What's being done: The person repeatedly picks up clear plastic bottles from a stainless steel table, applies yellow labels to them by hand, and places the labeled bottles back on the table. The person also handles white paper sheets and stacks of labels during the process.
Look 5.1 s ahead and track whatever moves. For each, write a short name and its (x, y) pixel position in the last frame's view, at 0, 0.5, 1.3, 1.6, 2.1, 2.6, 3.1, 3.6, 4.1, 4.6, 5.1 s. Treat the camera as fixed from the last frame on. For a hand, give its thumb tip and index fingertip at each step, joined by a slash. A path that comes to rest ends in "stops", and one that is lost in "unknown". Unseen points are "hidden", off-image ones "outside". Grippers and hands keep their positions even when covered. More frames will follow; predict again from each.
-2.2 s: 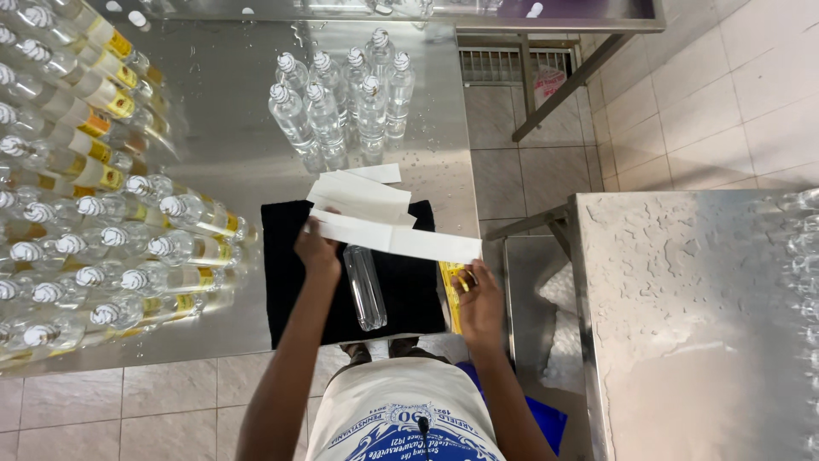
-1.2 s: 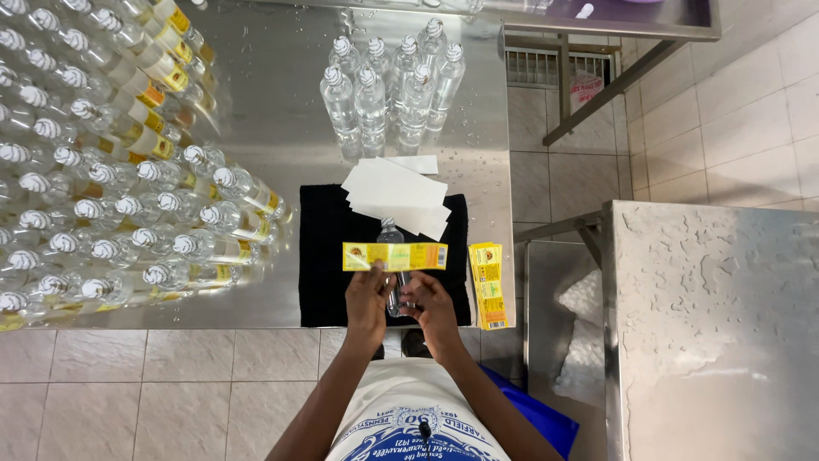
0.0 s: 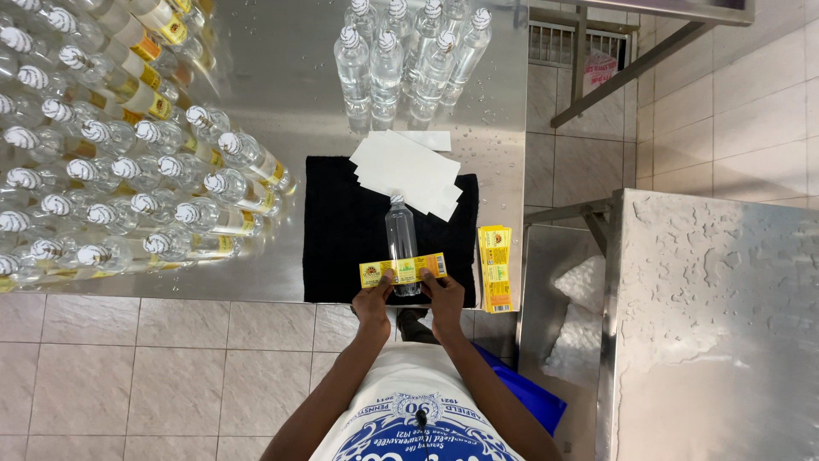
clear plastic bottle: (402, 246) (392, 227) (311, 252) (265, 264) (224, 263) (226, 248) stops
clear plastic bottle: (435, 70) (435, 70) (435, 70) (435, 70) (456, 59) (414, 218) (400, 240) stops
yellow label: (402, 270) (407, 256) (345, 256) (299, 265) hidden hidden hidden hidden hidden hidden hidden
yellow label: hidden hidden hidden hidden hidden hidden hidden (493, 241) (496, 265) (503, 266) (457, 260)
left hand: (391, 268)/(388, 278) (378, 268)/(352, 261) (359, 272)/(343, 230) (306, 268)/(294, 243) (256, 249)/(205, 260) (261, 236)/(198, 261) (312, 267)/(274, 263) (396, 264)/(374, 240) (398, 259)/(379, 236) (425, 258)/(415, 235) (447, 257)/(443, 250)
right hand: (420, 268)/(421, 273) (396, 270)/(414, 256) (351, 291)/(355, 251) (376, 180)/(382, 155) (427, 72)/(476, 67) (415, 228)/(409, 220) (385, 250)/(408, 250) (467, 246)/(475, 243) (494, 269)/(509, 263) (503, 271)/(510, 268) (475, 281)/(471, 274)

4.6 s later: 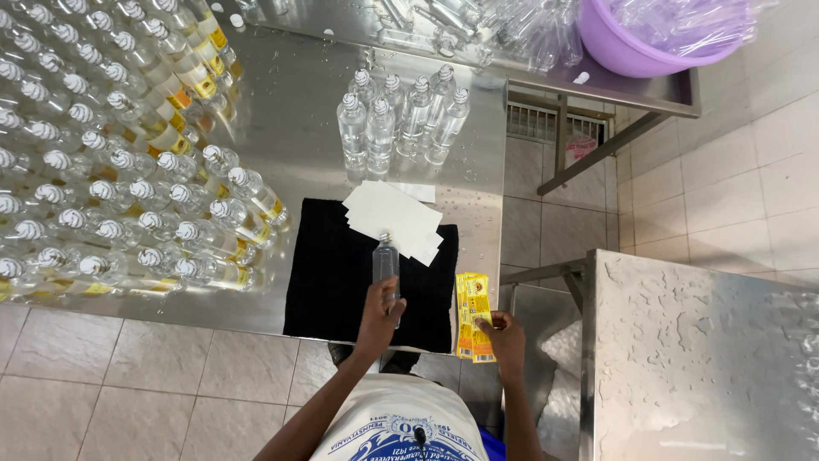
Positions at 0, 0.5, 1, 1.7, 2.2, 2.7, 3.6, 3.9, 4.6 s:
yellow label: (479, 315) (431, 303) (369, 294) (288, 304) (292, 311) (324, 290) (382, 278) (404, 288) (495, 244)
left hand: (402, 299)/(395, 278) (422, 298)/(420, 293) (346, 293)/(349, 291) (268, 306)/(278, 296) (272, 304)/(285, 297) (282, 291)/(290, 284) (359, 297)/(371, 280) (388, 276)/(397, 268) (350, 211)/(331, 212)
right hand: (478, 320)/(486, 318) (449, 325)/(445, 318) (357, 301)/(363, 276) (289, 315)/(288, 289) (286, 314)/(285, 293) (367, 292)/(363, 305) (401, 276)/(394, 276) (407, 279)/(400, 274) (517, 258)/(513, 247)

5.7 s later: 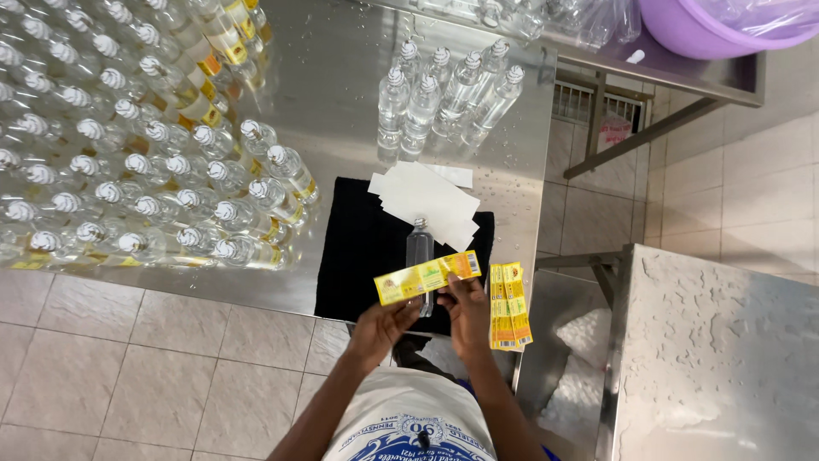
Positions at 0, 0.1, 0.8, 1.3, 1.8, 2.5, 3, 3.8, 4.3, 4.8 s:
clear plastic bottle: (420, 264) (420, 264) (420, 264) (420, 264) (420, 264) (377, 261) (310, 291) (229, 280) (241, 250) (250, 250)
clear plastic bottle: (421, 108) (421, 108) (421, 108) (421, 108) (421, 108) (421, 108) (421, 108) (426, 111) (414, 249) (410, 260)
yellow label: (427, 277) (422, 282) (417, 291) (418, 291) (415, 291) (400, 291) (348, 294) (242, 286) hidden hidden
left hand: (392, 295)/(408, 290) (409, 308)/(416, 294) (408, 288)/(399, 308) (406, 286)/(399, 305) (407, 290)/(400, 304) (391, 300)/(365, 280) (355, 305)/(346, 279) (259, 272)/(219, 270) (278, 244)/(215, 246) (309, 292)/(255, 290)
right hand: (450, 276)/(452, 280) (441, 284)/(445, 289) (439, 292)/(442, 292) (438, 292)/(440, 293) (429, 293)/(438, 293) (392, 304)/(416, 280) (356, 326)/(358, 294) (408, 124)/(453, 107) (403, 256)/(438, 242) (462, 276)/(473, 270)

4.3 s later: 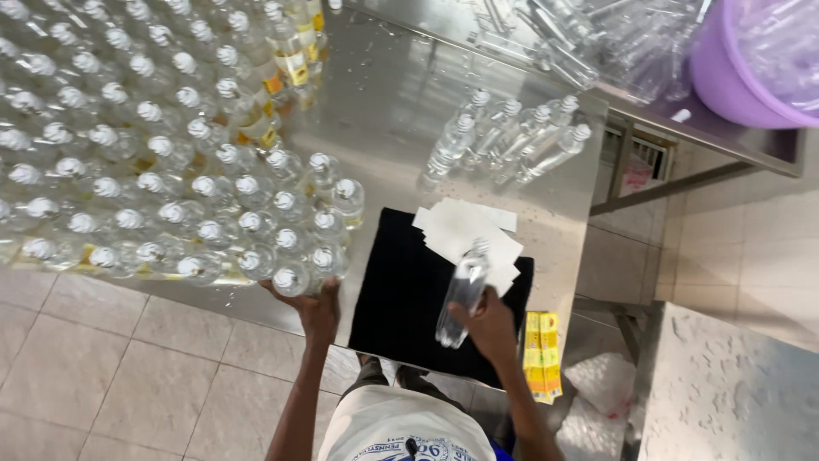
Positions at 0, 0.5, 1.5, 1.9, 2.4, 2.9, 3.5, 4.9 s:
yellow label: hidden (549, 352) (514, 328) (500, 332) (466, 340) (453, 343) (461, 314) (492, 344)
left hand: (331, 277)/(268, 272) (356, 328)/(303, 320) (514, 322)/(512, 321) (492, 338)/(490, 335) (456, 335)/(463, 332) (438, 333)/(443, 323) (436, 334)/(427, 318) (485, 340)/(485, 327)
right hand: (452, 300)/(484, 287) (504, 323)/(514, 317) (526, 374)/(525, 357) (502, 352)/(520, 330) (464, 357)/(470, 337) (452, 352)/(464, 328) (497, 340)/(532, 328) (491, 356)/(503, 335)

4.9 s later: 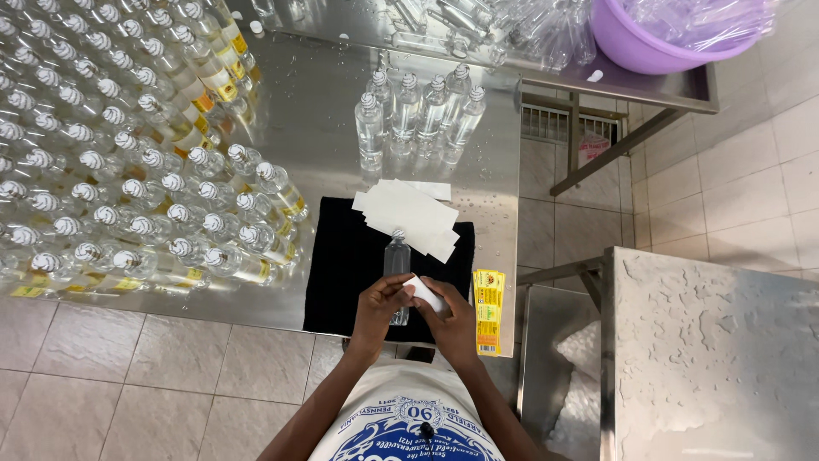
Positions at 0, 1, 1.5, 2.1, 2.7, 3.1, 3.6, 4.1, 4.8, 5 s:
yellow label: (425, 295) (409, 288) (415, 285) (448, 261) (492, 255) (470, 263) (548, 265) (440, 264) (410, 303) (397, 299)
white backing paper strip: hidden hidden hidden (415, 257) (470, 252) (447, 250) (371, 212) stops
left hand: (410, 286)/(413, 277) (401, 270)/(398, 250) (419, 283)/(425, 264) (406, 232)/(413, 241) (447, 253)/(478, 223) (467, 259)/(471, 237) (359, 188)/(368, 186) (429, 258)/(438, 263) (399, 296)/(398, 304) (386, 289)/(386, 306)
right hand: (416, 299)/(424, 277) (444, 284)/(444, 272) (433, 280)/(430, 276) (470, 277)/(465, 272) (507, 265)/(503, 261) (489, 266)/(484, 260) (566, 296)/(567, 291) (462, 306)/(446, 297) (426, 308)/(425, 310) (412, 298)/(414, 304)

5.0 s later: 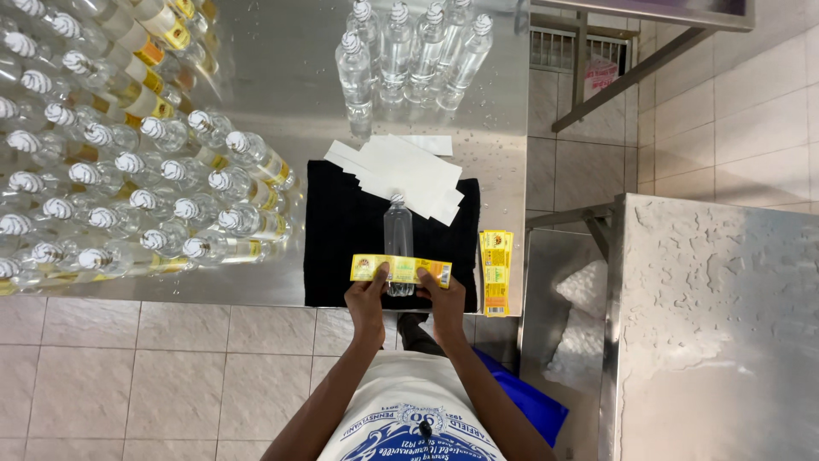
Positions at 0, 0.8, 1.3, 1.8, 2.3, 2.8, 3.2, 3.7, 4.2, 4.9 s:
clear plastic bottle: (399, 245) (399, 245) (399, 245) (386, 240) (344, 252) (357, 250) (337, 266) (279, 287) (229, 305) (202, 288)
yellow label: (401, 270) (398, 268) (397, 268) (390, 268) (362, 274) (375, 282) (368, 279) (313, 292) (279, 302) (231, 282)
left hand: (389, 262)/(390, 279) (386, 260)/(381, 288) (389, 262)/(386, 281) (370, 281)/(339, 263) (360, 284)/(337, 263) (379, 301)/(356, 253) (380, 305)/(352, 244) (330, 304)/(315, 264) (289, 321)/(264, 268) (238, 279)/(201, 271)
right hand: (417, 269)/(419, 273) (413, 264)/(419, 270) (409, 264)/(416, 269) (383, 277)/(417, 254) (371, 290)/(380, 273) (387, 278)/(403, 257) (396, 281)/(397, 264) (343, 276)/(337, 259) (286, 306)/(280, 278) (346, 92)/(388, 63)

